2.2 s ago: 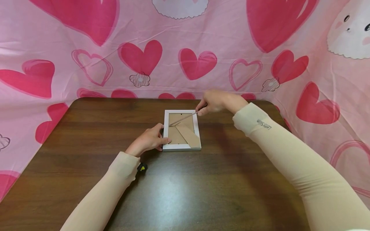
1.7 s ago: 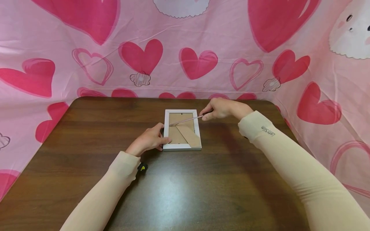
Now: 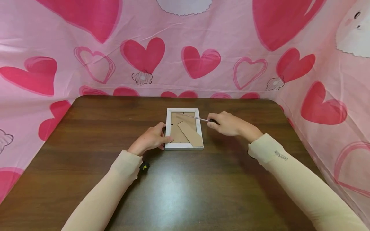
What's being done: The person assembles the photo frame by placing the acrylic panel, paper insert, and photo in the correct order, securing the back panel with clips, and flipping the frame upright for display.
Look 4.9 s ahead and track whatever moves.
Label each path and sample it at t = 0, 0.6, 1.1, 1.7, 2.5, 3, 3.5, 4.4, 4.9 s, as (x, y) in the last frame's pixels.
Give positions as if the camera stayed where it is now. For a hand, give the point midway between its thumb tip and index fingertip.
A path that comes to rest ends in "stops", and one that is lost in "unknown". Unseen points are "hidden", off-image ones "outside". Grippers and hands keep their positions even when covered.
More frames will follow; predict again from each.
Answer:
screwdriver with black and yellow handle: (206, 120) (203, 129) (203, 131) (202, 132) (211, 130) (218, 140) (216, 141) (212, 139) (199, 136)
right hand: (208, 125) (206, 134) (207, 136) (205, 138) (217, 136) (225, 144) (223, 144) (221, 141) (214, 133)

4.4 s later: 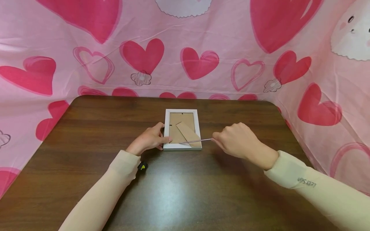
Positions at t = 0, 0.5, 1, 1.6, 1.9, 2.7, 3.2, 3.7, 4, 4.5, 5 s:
screwdriver with black and yellow handle: (210, 139) (197, 136) (191, 137) (201, 136) (204, 138) (206, 142) (210, 141) (209, 143) stops
right hand: (219, 141) (212, 133) (204, 133) (210, 137) (211, 141) (215, 147) (213, 144) (214, 147) (213, 148) (215, 148) (218, 148)

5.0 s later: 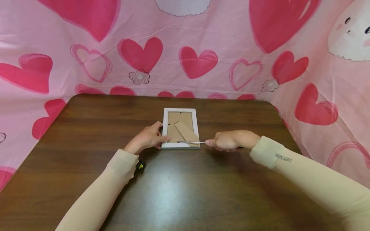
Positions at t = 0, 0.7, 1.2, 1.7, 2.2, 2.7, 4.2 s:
screwdriver with black and yellow handle: (205, 142) (227, 131) (223, 131) (222, 131) (221, 129) (219, 128) (213, 125)
right hand: (216, 147) (229, 133) (228, 135) (229, 135) (229, 134) (229, 131) (222, 126)

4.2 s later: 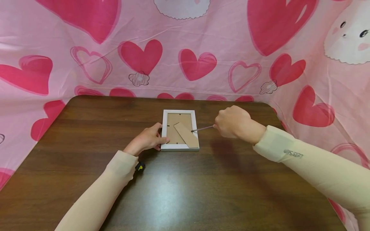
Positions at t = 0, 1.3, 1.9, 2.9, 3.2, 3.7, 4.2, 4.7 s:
screwdriver with black and yellow handle: (212, 126) (207, 125) (210, 124) (209, 125) (209, 125) (215, 120) (225, 117) (236, 121)
right hand: (221, 128) (216, 125) (218, 125) (217, 123) (217, 124) (221, 121) (231, 123) (238, 127)

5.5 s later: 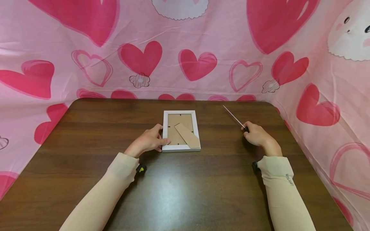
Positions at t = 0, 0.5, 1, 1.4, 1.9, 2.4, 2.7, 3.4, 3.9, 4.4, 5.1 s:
white and grey photo frame: (181, 130) (181, 130) (181, 131) (181, 131) (177, 130) (176, 127) (175, 125) (173, 119) (176, 119) (180, 120) (189, 120)
left hand: (166, 136) (166, 136) (166, 136) (165, 139) (160, 138) (156, 130) (158, 128) (160, 118) (165, 118) (173, 123) (184, 132)
right hand: (245, 131) (245, 132) (245, 131) (239, 124) (217, 123) (198, 118) (193, 114) (197, 108) (199, 107) (200, 105) (202, 105)

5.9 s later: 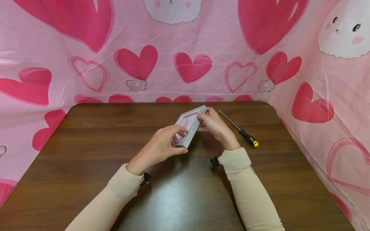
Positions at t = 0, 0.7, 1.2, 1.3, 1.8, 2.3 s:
left hand: (187, 143) (176, 141) (173, 144) stops
right hand: (198, 112) (200, 116) (203, 115) (203, 115) (201, 118) (201, 120)

